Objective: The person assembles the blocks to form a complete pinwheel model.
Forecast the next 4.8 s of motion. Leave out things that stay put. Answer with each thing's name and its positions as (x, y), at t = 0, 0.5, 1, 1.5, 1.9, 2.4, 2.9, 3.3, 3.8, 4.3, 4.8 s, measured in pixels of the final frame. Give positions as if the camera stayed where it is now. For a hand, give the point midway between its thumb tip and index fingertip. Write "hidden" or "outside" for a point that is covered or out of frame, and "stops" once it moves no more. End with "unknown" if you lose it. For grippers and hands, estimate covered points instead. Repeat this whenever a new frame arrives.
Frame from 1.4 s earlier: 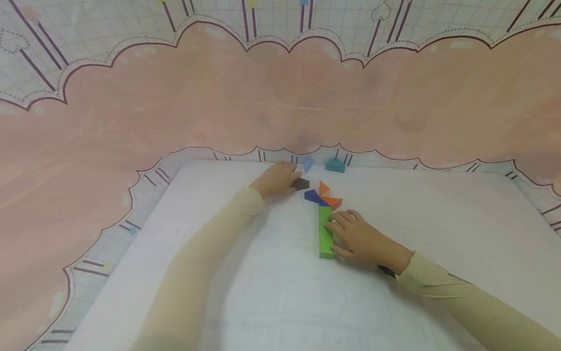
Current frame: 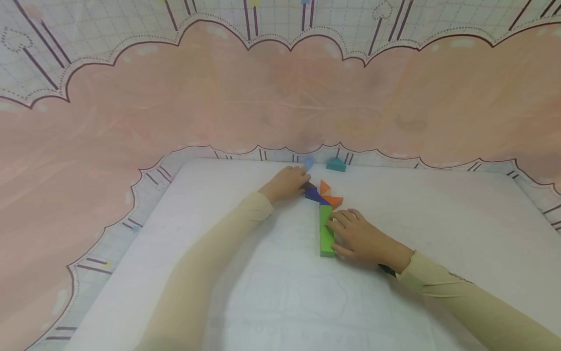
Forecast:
dark gray quadrilateral block: (309, 187) (307, 188) (303, 189) (299, 190) (299, 190) (295, 189) (295, 190) (296, 190) (298, 197) (296, 196) (299, 203)
left hand: (301, 187) (298, 188) (293, 190) (289, 191) (288, 192) (288, 184) (293, 190) (296, 191) (294, 198) (288, 197) (291, 202)

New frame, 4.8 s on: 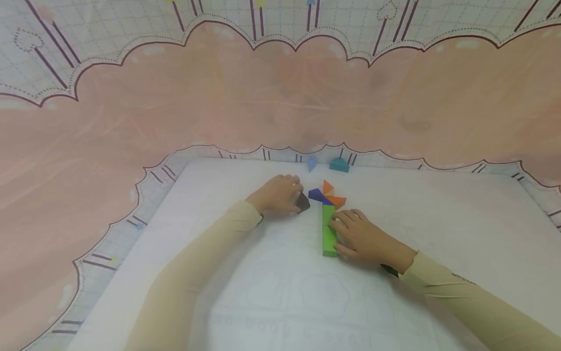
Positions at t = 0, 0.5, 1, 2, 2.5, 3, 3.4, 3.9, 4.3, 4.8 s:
dark gray quadrilateral block: (302, 203) (303, 203) (307, 199) (311, 195) (312, 197) (313, 195) (313, 196) (307, 199) stops
left hand: (294, 201) (294, 200) (302, 201) (304, 196) (301, 196) (308, 194) (303, 195) (294, 198) (296, 203) (306, 200)

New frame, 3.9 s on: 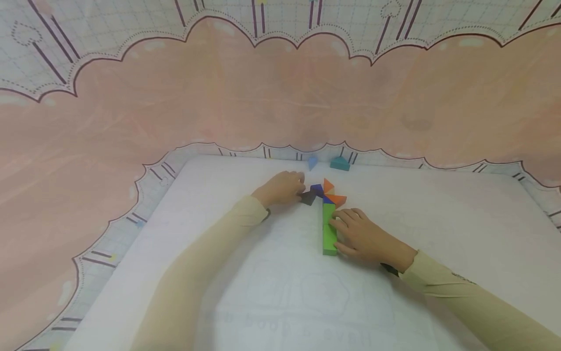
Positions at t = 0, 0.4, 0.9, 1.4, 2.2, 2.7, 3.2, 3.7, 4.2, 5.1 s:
left hand: (295, 197) (296, 202) (306, 199) (304, 198) (308, 189) (309, 193) (302, 197) (309, 191) (311, 193) (306, 193)

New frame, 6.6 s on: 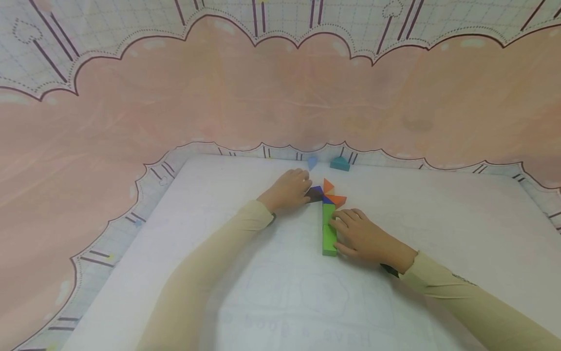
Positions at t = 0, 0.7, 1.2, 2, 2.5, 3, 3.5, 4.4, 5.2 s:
light blue triangular block: (312, 162) (312, 162) (312, 162) (312, 164) (305, 174) (300, 182) (290, 194) (288, 197) (297, 207)
left hand: (303, 193) (302, 188) (305, 165) (306, 160) (298, 171) (294, 181) (284, 191) (281, 194) (290, 207)

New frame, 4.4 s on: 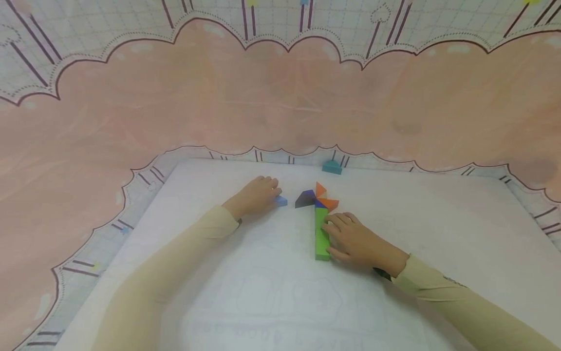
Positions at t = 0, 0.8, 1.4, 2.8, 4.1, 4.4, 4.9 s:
light blue triangular block: (280, 201) (289, 211) (297, 211) (309, 206) stops
teal quadrilateral block: (331, 167) (331, 167) (331, 167) (331, 167) hidden (332, 169) (319, 173)
left hand: (273, 198) (283, 211) (289, 211) (302, 202) unknown

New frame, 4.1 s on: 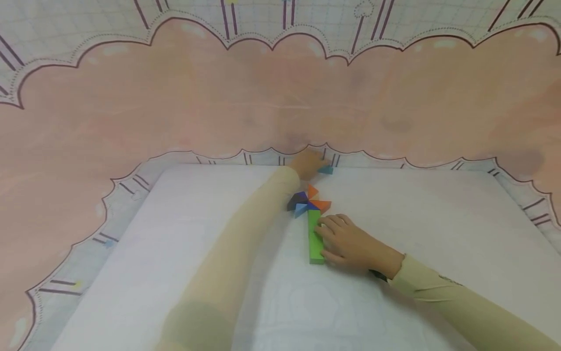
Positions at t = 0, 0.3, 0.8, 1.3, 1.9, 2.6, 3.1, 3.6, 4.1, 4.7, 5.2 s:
teal quadrilateral block: hidden (323, 170) (310, 174) (296, 178) (283, 186) (278, 195) (276, 200) (276, 200) (279, 213) (282, 218) (281, 218)

